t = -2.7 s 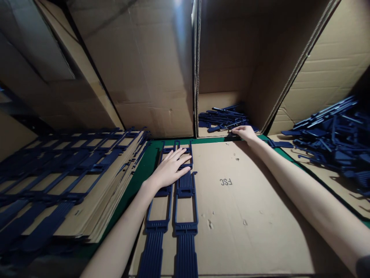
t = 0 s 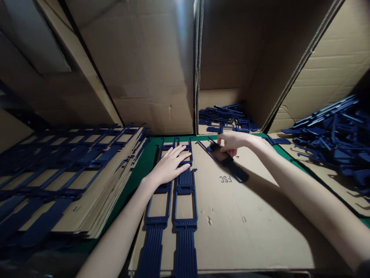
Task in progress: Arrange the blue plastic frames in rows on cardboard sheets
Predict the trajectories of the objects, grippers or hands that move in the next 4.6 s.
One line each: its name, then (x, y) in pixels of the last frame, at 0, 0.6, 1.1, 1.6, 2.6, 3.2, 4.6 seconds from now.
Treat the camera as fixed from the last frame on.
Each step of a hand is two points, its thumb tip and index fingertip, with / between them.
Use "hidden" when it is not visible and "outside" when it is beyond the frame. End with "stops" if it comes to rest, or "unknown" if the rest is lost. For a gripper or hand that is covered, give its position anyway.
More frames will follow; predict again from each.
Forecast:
blue plastic frame: (220, 156) (211, 162) (206, 162) stops
blue plastic frame: (225, 129) (225, 129) (225, 129) (226, 130) hidden (228, 98) (214, 95)
right hand: (219, 154)/(216, 147) (209, 154)/(209, 141) (218, 137)/(217, 134) (236, 135)/(236, 138) unknown

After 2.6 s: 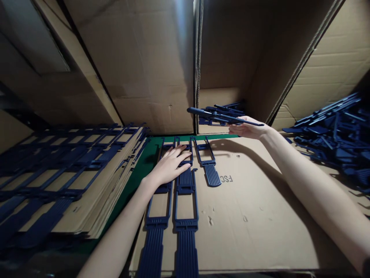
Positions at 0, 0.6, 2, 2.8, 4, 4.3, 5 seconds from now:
blue plastic frame: hidden (228, 97) (215, 94) (234, 187) (240, 210) (243, 208) (219, 215)

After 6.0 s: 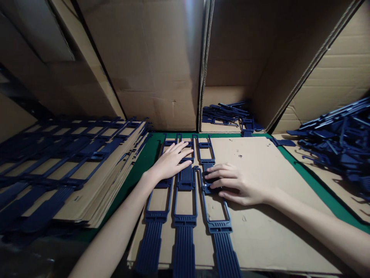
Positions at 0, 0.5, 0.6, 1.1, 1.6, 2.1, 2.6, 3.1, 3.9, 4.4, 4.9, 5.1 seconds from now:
blue plastic frame: (283, 142) (283, 142) (283, 142) (283, 142) (283, 142) (283, 142) (283, 142) (286, 136) (290, 126) (298, 104) (236, 156) (234, 161)
right hand: (222, 196)/(211, 190) (217, 205)/(199, 186) (217, 205)/(199, 186) (214, 197)/(201, 171) (212, 194)/(201, 169) (213, 189)/(202, 168) (269, 150)/(265, 146) unknown

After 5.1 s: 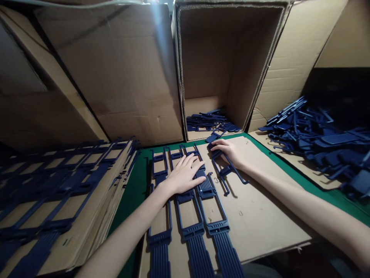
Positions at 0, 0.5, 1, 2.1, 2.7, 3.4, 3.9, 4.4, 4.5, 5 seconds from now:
blue plastic frame: (223, 164) (219, 162) (222, 136) (225, 156) (220, 161) (218, 164) stops
right hand: (218, 152)/(210, 152) (219, 153)/(212, 151) (227, 141)/(230, 142) (227, 141)/(225, 155) (220, 154)/(222, 155) (219, 157)/(219, 158) (222, 152)/(221, 154) (224, 138)/(221, 138) (222, 137)/(218, 134) (223, 129)/(220, 127)

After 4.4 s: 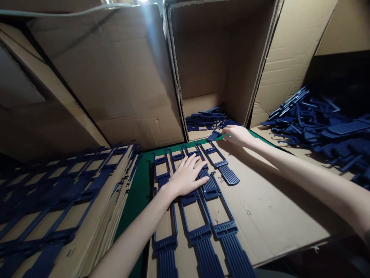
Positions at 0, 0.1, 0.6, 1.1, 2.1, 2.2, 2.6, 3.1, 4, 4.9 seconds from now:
blue plastic frame: (219, 131) (219, 131) (219, 128) (240, 147) (245, 189) (246, 189) (243, 191) (245, 196) (249, 216) (247, 211)
right hand: (225, 136)/(222, 135) (223, 134)/(219, 131) (224, 127)/(221, 125) (239, 134)/(241, 132) (251, 180)/(245, 184) (254, 177)/(245, 182) (251, 173)/(246, 175) (240, 176)/(231, 174) (242, 194)/(233, 194) (241, 193)/(228, 190)

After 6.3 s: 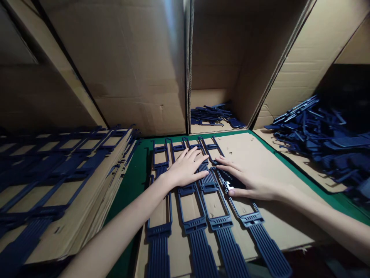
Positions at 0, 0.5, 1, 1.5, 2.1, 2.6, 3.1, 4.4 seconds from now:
blue plastic frame: hidden hidden hidden hidden hidden (291, 144) (290, 143) (255, 156)
right hand: (230, 194)/(217, 167) (232, 194)/(218, 171) (239, 194)/(225, 188) (236, 190)/(223, 183) (241, 183)/(229, 170) (285, 149)/(292, 152) (284, 145)/(282, 144) (247, 135)/(248, 133)

